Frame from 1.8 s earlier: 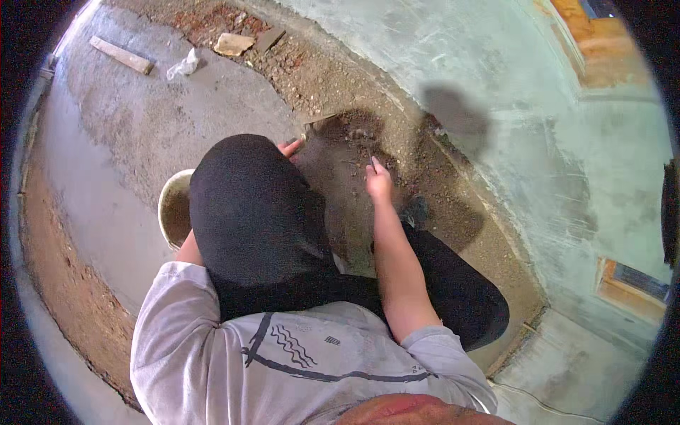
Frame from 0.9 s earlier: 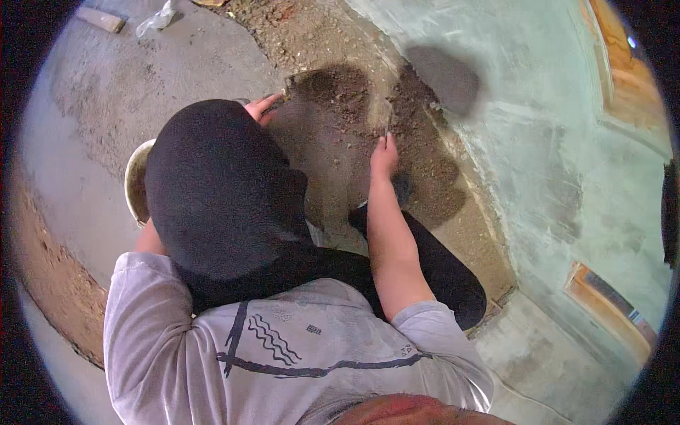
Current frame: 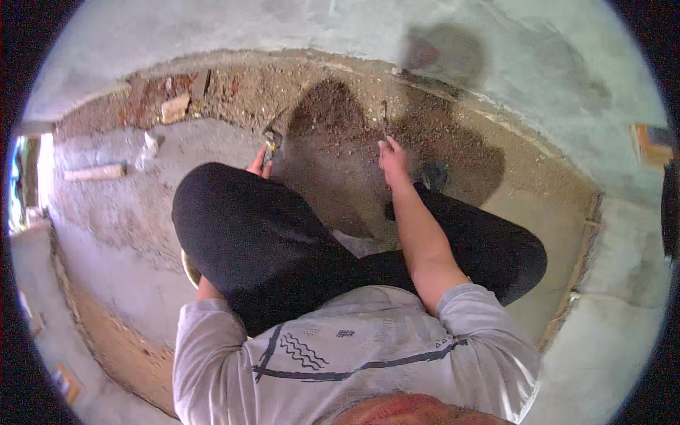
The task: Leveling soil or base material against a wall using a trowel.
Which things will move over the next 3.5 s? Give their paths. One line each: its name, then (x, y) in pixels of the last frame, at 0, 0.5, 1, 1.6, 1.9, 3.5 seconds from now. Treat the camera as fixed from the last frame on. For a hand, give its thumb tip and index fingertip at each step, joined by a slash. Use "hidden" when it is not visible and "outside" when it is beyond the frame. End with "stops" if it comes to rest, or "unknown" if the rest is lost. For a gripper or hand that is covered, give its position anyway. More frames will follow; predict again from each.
trowel with yellow and gray handle: (269, 130) (275, 148) (272, 148) (266, 150) (269, 149) (233, 223)
small metal-handled hammer: (386, 121) (388, 118) (396, 89) (387, 85) (372, 112) hidden
left hand: (271, 163)/(265, 148) (262, 168)/(250, 153) (260, 184)/(248, 166) (265, 185)/(255, 168) (273, 181)/(263, 162) (483, 61)/(462, 53)
right hand: (379, 142)/(384, 135) (379, 134)/(385, 127) (388, 110)/(396, 99) (381, 109)/(387, 100) (371, 127)/(375, 122) (449, 156)/(447, 150)

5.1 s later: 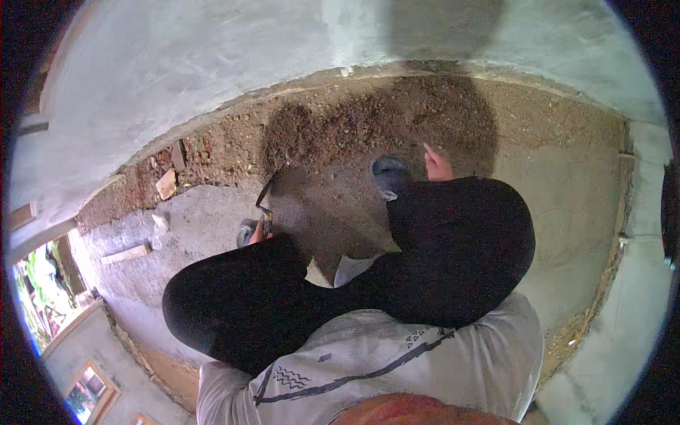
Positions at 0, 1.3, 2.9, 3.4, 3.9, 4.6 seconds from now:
left hand: (269, 232)/(262, 220) (267, 221)/(257, 206) (270, 232)/(260, 219) (272, 234)/(259, 218) unknown

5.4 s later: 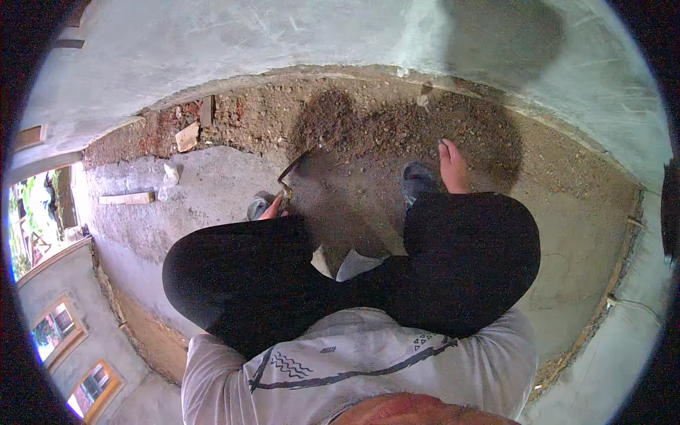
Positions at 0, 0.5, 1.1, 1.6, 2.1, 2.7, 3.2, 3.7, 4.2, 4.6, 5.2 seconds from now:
trowel with yellow and gray handle: (284, 175) (287, 176) (288, 178) (287, 178) (288, 178) (287, 179) (286, 178) (284, 173) (229, 152) (218, 167) (236, 157)
small metal-handled hammer: (433, 124) (430, 112) (406, 117) (396, 115) (396, 121) (387, 117) (389, 133) (431, 141) (520, 99) (501, 39) (392, 142)
left hand: (285, 214)/(280, 197) (288, 214)/(282, 196) (290, 217)/(284, 198) (290, 217)/(283, 198) (291, 217)/(284, 197) (290, 218)/(285, 198) (292, 212)/(287, 194) (271, 191)/(267, 175) (234, 194)/(234, 181) (200, 204)/(201, 173) (214, 180)/(222, 151)
right hand: (441, 147)/(444, 141) (434, 137)/(437, 130) (416, 137)/(418, 129) (406, 137)/(406, 128) (409, 144)/(407, 132) (403, 139)/(401, 129) (408, 153)/(408, 144) (392, 159)/(390, 148) (525, 145)/(518, 138) (547, 81)/(541, 48) (402, 152)/(408, 149)

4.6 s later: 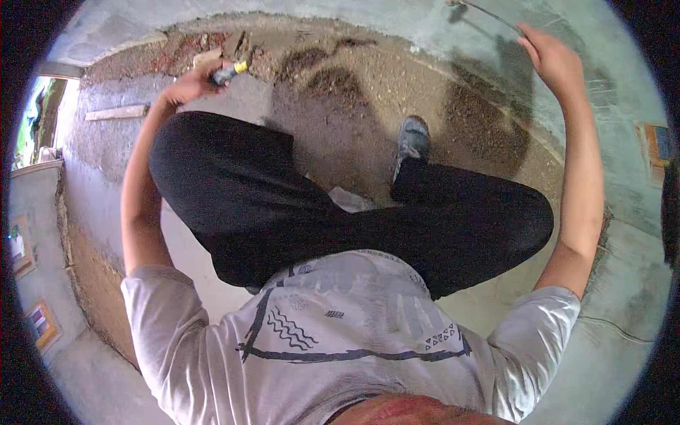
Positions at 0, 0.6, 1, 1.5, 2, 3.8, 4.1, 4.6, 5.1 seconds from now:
trowel with yellow and gray handle: (246, 66) (262, 67) (285, 90) (286, 90) (288, 89) (287, 87) (283, 89) (281, 86) (270, 69)
small metal-handled hammer: (491, 15) (389, 104) (380, 68) (353, 51) (356, 53) (328, 48) (321, 36) (348, 80) (341, 93)
left hand: (214, 95)/(229, 67) (235, 79)/(250, 61) (289, 112)/(285, 95) (292, 116)/(287, 97) (292, 116)/(288, 97) (292, 113)/(288, 96) (291, 114)/(286, 97) (292, 114)/(282, 98) (276, 95)/(265, 80)
right hand: (517, 40)/(515, 24) (397, 113)/(401, 113) (389, 85)/(392, 81) (367, 69)/(361, 60) (367, 70)/(358, 61) (337, 57)/(335, 51) (329, 54)/(329, 47) (354, 92)/(354, 84) (352, 113)/(349, 101)

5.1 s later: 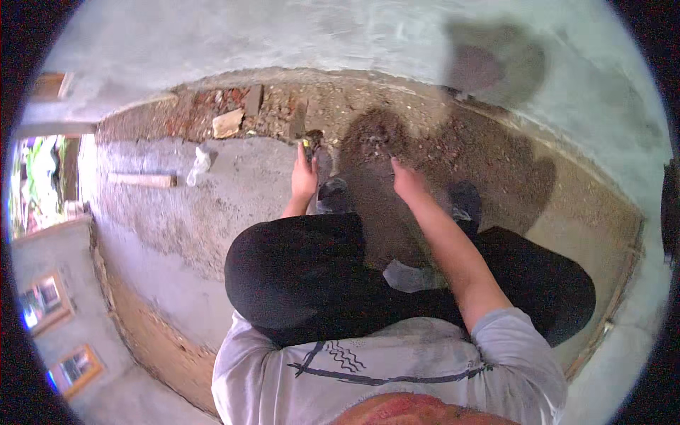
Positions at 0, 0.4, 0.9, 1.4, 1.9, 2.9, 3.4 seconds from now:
trowel with yellow and gray handle: (302, 133) (325, 138) (327, 143) (306, 139) (312, 141) (303, 138) (283, 129)
small metal-handled hammer: (385, 152) (384, 153) (386, 152) (380, 153) (381, 154) (393, 157) (463, 129)
left hand: (315, 163)/(299, 146) (324, 176)/(316, 151) (321, 168)/(317, 161) (311, 168)/(301, 155) (311, 167)/(300, 155) (292, 158)/(289, 154) (275, 151)/(260, 134)
right hand: (400, 175)/(394, 160) (393, 172)/(388, 158) (392, 174)/(387, 158) (392, 175)/(386, 157) (391, 174)/(387, 157) (397, 172)/(400, 155) (467, 142)/(465, 134)

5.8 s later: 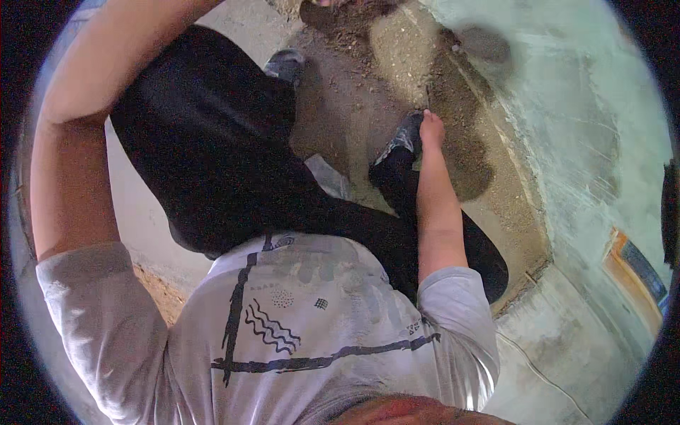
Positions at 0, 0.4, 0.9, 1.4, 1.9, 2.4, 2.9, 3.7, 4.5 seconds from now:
trowel with yellow and gray handle: (317, 13) (235, 7) (239, 6) (231, 12) (236, 3) outside (285, 14) (323, 30) (355, 49)
small metal-handled hammer: (428, 100) (391, 68) (388, 76) (385, 58) (411, 46) (480, 106) (401, 100) (403, 97) (401, 118)
left hand: outside (239, 3)/outside (211, 7)/outside (206, 12)/outside (206, 0)/outside (211, 5)/outside (264, 14)/(254, 2) (312, 55)/(304, 54) (347, 57)/(333, 62)
right hand: (396, 86)/(397, 90) (392, 79)/(393, 81) (387, 82)/(384, 82) (379, 69)/(376, 70) (406, 59)/(405, 58) (475, 109)/(473, 108) (402, 110)/(400, 109) (400, 123)/(397, 122) (401, 127)/(399, 126)

